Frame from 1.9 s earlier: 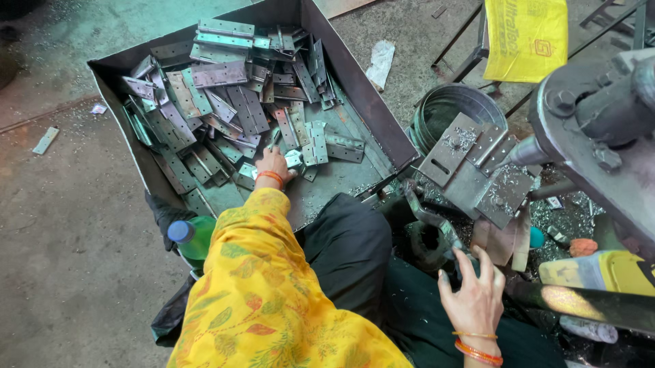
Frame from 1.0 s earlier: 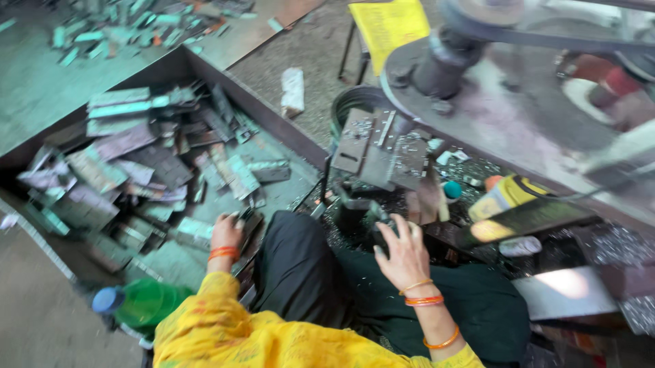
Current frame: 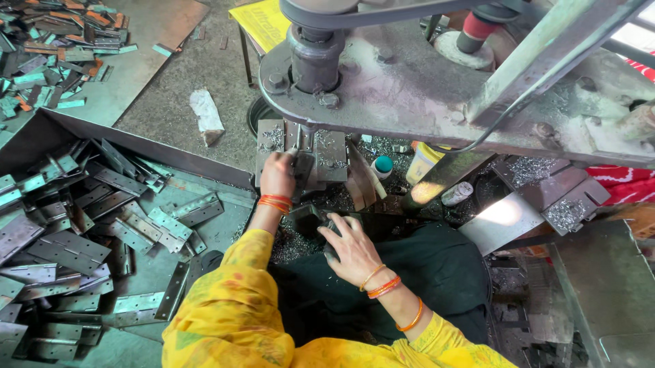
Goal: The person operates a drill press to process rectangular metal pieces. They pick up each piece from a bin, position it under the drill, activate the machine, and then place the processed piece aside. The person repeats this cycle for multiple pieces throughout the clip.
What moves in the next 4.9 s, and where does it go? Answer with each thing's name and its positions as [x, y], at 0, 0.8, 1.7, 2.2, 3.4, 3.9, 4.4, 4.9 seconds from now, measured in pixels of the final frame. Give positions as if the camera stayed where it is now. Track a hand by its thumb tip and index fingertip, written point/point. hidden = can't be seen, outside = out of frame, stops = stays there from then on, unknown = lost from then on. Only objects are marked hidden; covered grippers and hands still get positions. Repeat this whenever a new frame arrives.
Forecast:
metal hinge: [302, 167] [302, 166] [291, 156] [282, 148] [295, 143] [293, 144] [288, 140] [280, 145]
drill press lever with black knob: [330, 227] [327, 222] [349, 212] stops
left hand: [285, 165]/[294, 149] [310, 199]/[298, 180] [293, 187]/[285, 174] [280, 176]/[275, 159] [293, 169]/[286, 154] [292, 170]/[286, 157] [288, 160]/[282, 147] [283, 171]/[275, 154]
right hand: [328, 254]/[320, 228] [324, 251]/[319, 221] [479, 259]/[494, 241] [481, 263]/[469, 255] [497, 276]/[480, 265] [471, 271]/[466, 261] [463, 260]/[475, 244] [453, 261]/[461, 243]

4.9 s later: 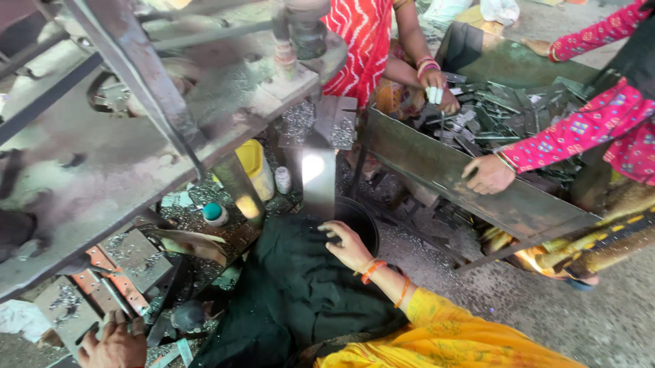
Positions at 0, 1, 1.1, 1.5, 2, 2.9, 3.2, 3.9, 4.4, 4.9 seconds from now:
metal hinge: [115, 296] [155, 295] [157, 295] [151, 293] [144, 284] [141, 274] [140, 274] [128, 274] stops
drill press lever with black knob: [188, 316] [204, 327] [213, 324] [248, 333] [251, 338] [240, 334] [216, 330] [209, 330] [237, 337] [222, 329]
left hand: [140, 314]/[119, 308] [176, 314]/[156, 302] [176, 315]/[159, 303] [171, 314]/[153, 301] [165, 301]/[146, 291] [165, 293]/[152, 285] [160, 293]/[146, 285] [148, 291]/[143, 290] [147, 288]/[142, 285] [154, 292]/[153, 293]
right hand: [328, 246]/[321, 229] [214, 344]/[199, 318] [230, 343]/[213, 315] [265, 351]/[236, 322] [264, 350]/[234, 323] [258, 346]/[237, 331] [234, 341]/[217, 324] [228, 339]/[217, 323] [257, 341]/[240, 329] [250, 335]/[235, 323]

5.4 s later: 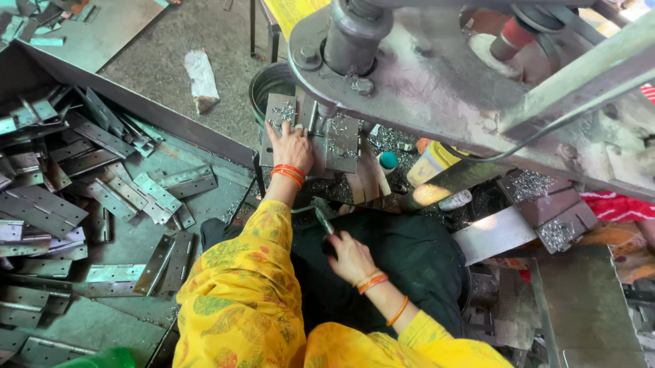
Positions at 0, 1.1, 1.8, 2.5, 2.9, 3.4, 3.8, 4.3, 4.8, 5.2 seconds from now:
metal hinge: [312, 121] [289, 147] [288, 136] [310, 161] [319, 165] [312, 154] [316, 146] [317, 134] [315, 128] [318, 120]
drill press lever with black knob: [331, 240] [323, 217] [328, 205] [350, 235] [350, 235] [338, 211] [342, 242] [337, 219] [334, 233] [337, 247]
left hand: [305, 140]/[301, 135] [280, 178]/[283, 168] [280, 163]/[277, 157] [281, 163]/[278, 153] [285, 161]/[277, 134] [317, 186]/[309, 153] [300, 175]/[311, 152] [312, 158]/[310, 143] [310, 154]/[310, 138] [311, 148]/[314, 131]
right hand: [330, 257]/[327, 234] [313, 235]/[314, 221] [311, 227]/[311, 216] [326, 184]/[336, 164] [340, 182]/[338, 169] [325, 218]/[327, 192] [335, 264]/[333, 236] [334, 236]/[335, 214] [335, 249]/[333, 224] [333, 263]/[330, 235]

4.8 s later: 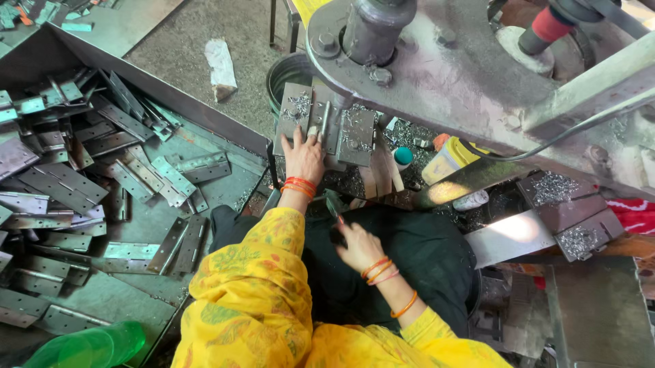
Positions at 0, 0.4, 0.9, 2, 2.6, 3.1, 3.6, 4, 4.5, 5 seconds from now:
metal hinge: [324, 123] [328, 115] [326, 105] [326, 102] [326, 102] [326, 102] [326, 102] hidden hidden hidden
metal hinge: [178, 245] [178, 245] [178, 245] [189, 246] [170, 195] [319, 151] [319, 143] [324, 111] stops
drill press lever with black knob: [339, 229] [341, 243] [340, 215] [334, 229] [338, 225] [337, 220] [336, 220] [338, 236] [340, 209] [338, 226]
left hand: [318, 148]/[319, 133] [320, 143]/[324, 126] [327, 140]/[320, 124] [187, 234]/[172, 220] [179, 195]/[161, 172] [306, 137]/[308, 121] [319, 178]/[315, 148] [322, 168]/[319, 138] [322, 147]/[319, 130] [319, 140]/[318, 129]
right hand: [339, 245]/[338, 219] [337, 258]/[335, 230] [343, 229]/[340, 207] [336, 226]/[337, 211] [337, 223]/[339, 210] [335, 227]/[336, 209] [332, 237]/[335, 212] [335, 255]/[334, 229] [341, 227]/[340, 203] [339, 240]/[337, 218]

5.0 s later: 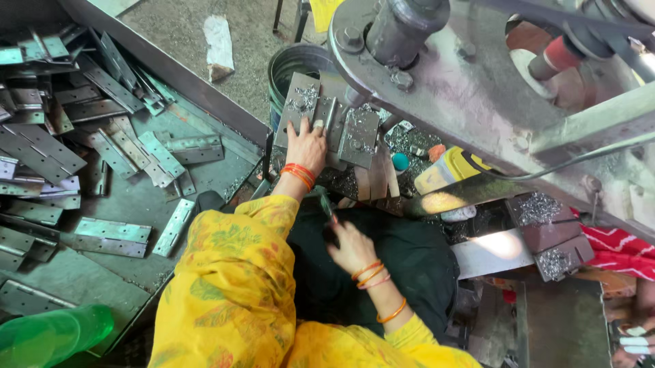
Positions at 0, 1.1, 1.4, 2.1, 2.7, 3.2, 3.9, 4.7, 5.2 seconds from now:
metal hinge: [330, 116] [338, 103] [337, 97] [312, 151] [333, 160] [337, 154] [324, 151] [326, 141] [325, 131]
drill press lever with black knob: [332, 231] [330, 241] [330, 232] [328, 232] [349, 245] [349, 245] [335, 214] [333, 226] [329, 239]
left hand: [322, 140]/[321, 129] [332, 133]/[327, 115] [327, 124]/[326, 111] [301, 178]/[303, 166] [306, 151]/[307, 137] [303, 142]/[301, 116] [310, 172]/[318, 148] [307, 162]/[320, 143] [321, 164]/[319, 141]
right hand: [329, 245]/[329, 222] [323, 258]/[325, 233] [326, 246]/[326, 225] [318, 243]/[321, 226] [349, 183]/[359, 165] [349, 186]/[348, 177] [329, 221]/[331, 200] [328, 244]/[330, 221] [325, 257]/[325, 233]

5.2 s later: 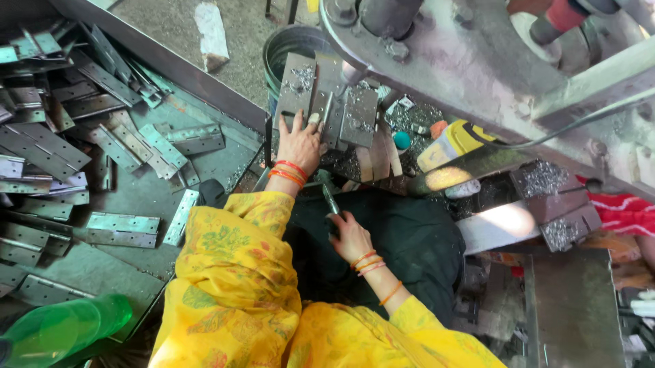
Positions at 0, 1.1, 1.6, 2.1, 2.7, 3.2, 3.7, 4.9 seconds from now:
metal hinge: [325, 114] [327, 95] [329, 92] [330, 81] stops
metal hinge: [181, 217] [181, 217] [181, 217] [181, 217] [181, 217] [179, 222] [178, 220] [324, 109]
drill press lever with black knob: [335, 223] [331, 206] [335, 214] [333, 229] [334, 215] [333, 217] [333, 220] [336, 213]
left hand: [323, 148]/[319, 126] [322, 121]/[320, 113] [325, 132]/[321, 116] [323, 116]/[319, 97] [195, 206]/[179, 187] [196, 226]/[182, 212] [198, 221]/[174, 205] [318, 152]/[332, 126]
right hand: [331, 241]/[330, 217] [330, 224]/[333, 202] [333, 227]/[332, 204] [329, 238]/[328, 218] [332, 220]/[333, 203] [330, 222]/[332, 206] [328, 225]/[330, 208] [336, 229]/[336, 208]

